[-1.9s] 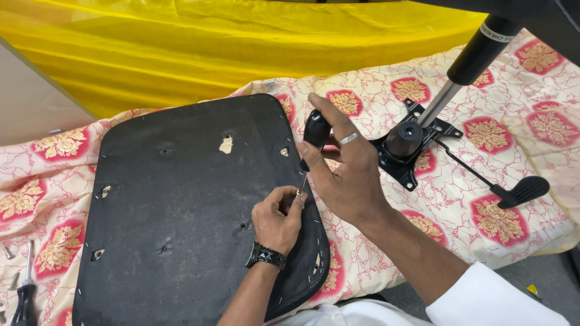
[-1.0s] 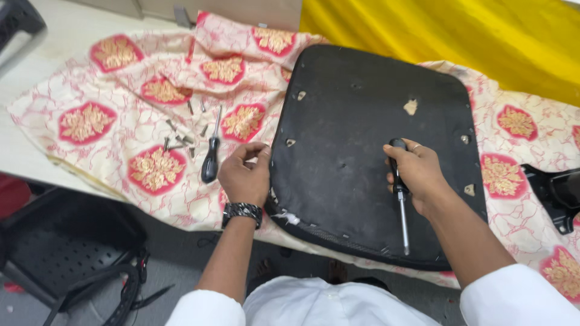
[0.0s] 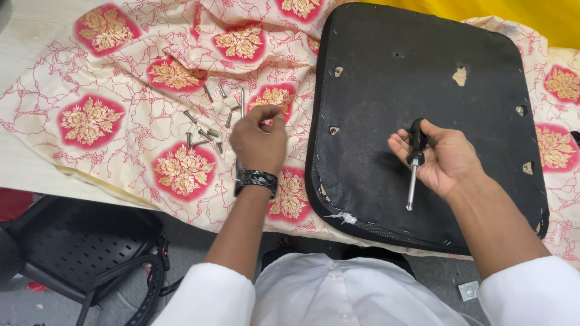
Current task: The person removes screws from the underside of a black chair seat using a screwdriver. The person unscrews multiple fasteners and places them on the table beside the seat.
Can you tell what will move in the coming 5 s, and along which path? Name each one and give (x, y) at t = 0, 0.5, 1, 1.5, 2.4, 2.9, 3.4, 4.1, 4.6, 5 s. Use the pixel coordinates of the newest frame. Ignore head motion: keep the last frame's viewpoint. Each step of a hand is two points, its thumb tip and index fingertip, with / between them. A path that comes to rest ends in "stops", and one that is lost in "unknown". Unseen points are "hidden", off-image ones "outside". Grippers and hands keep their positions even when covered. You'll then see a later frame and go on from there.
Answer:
black-handled screwdriver: (415, 158) (408, 152) (445, 151) (531, 132) outside (579, 139) outside outside outside outside
left hand: (278, 113)/(278, 106) (389, 155)/(391, 171) (425, 164)/(431, 183) (493, 156)/(477, 159) (537, 117)/(529, 121) (541, 117)/(550, 117) (537, 115)/(545, 119) (521, 116)/(508, 114) (528, 114)/(524, 110) (529, 115)/(525, 110)
right hand: (426, 121)/(408, 129) (422, 123)/(434, 122) (441, 147)/(435, 154) (529, 127)/(521, 125) outside outside outside outside outside (574, 95)/outside

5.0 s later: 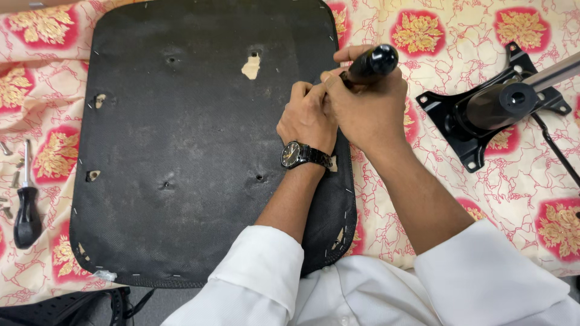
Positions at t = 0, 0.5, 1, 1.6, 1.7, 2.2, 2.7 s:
black-handled screwdriver: (362, 72) (347, 49) (340, 55) (337, 30) (341, 35) (343, 44) (343, 48)
left hand: (328, 94)/(328, 86) (327, 86)/(326, 92) (321, 87)/(320, 90) stops
right hand: (328, 74)/(338, 60) (327, 71)/(326, 71) (320, 73)/(322, 72) (321, 66)/(322, 64) (321, 68)/(323, 67) stops

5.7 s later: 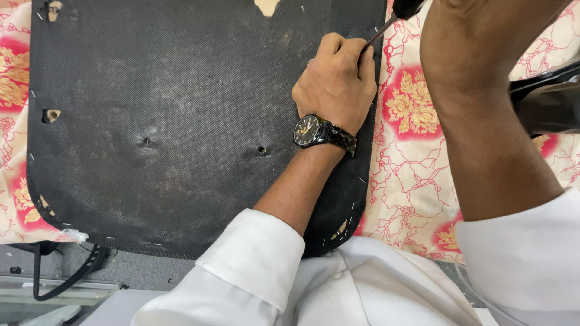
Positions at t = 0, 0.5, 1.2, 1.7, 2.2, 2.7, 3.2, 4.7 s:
black-handled screwdriver: hidden hidden hidden hidden hidden (468, 11) outside outside
left hand: (369, 50)/(363, 49) (374, 49)/(370, 37) (392, 61)/(368, 64) (385, 52)/(375, 46) (355, 38)/(357, 11) (391, 61)/(383, 51) (388, 60)/(378, 52) (385, 54)/(376, 47)

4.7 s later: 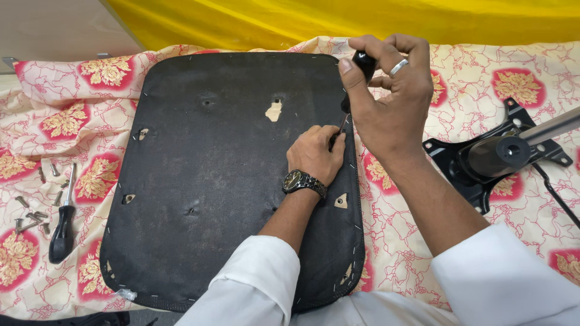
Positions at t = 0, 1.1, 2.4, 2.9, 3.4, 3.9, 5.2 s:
right hand: (352, 61)/(355, 43) (356, 78)/(370, 43) (351, 60)/(365, 27) (359, 69)/(362, 36) (353, 68)/(365, 38) (366, 62)/(370, 33) (368, 59)/(372, 33)

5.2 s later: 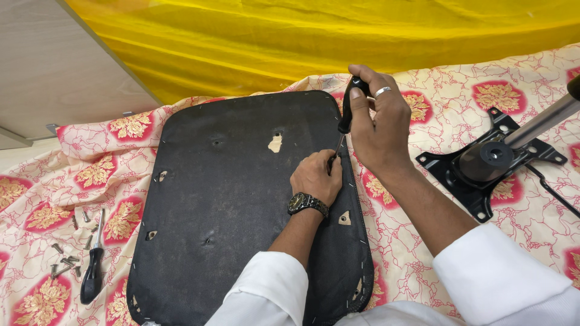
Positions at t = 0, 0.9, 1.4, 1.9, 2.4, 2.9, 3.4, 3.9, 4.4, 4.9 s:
right hand: (351, 89)/(351, 69) (348, 91)/(350, 70) (354, 86)/(351, 65) (333, 94)/(341, 71) (340, 90)/(337, 68) (331, 92)/(334, 76) (337, 95)/(336, 73) (336, 95)/(340, 76) (341, 90)/(344, 70) (337, 95)/(343, 73)

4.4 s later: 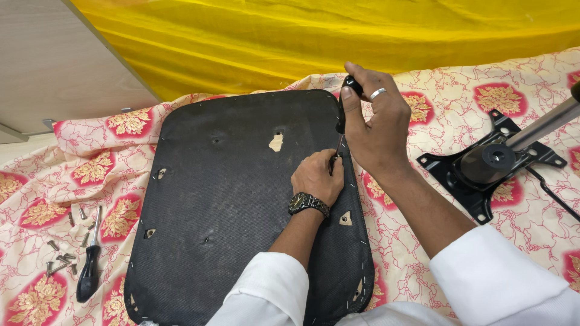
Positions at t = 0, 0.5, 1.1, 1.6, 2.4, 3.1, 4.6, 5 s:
right hand: (344, 90)/(347, 70) (339, 95)/(346, 73) (342, 88)/(348, 63) (329, 97)/(338, 76) (341, 91)/(340, 70) (333, 96)/(337, 75) (336, 93)/(344, 68) (329, 97)/(337, 70)

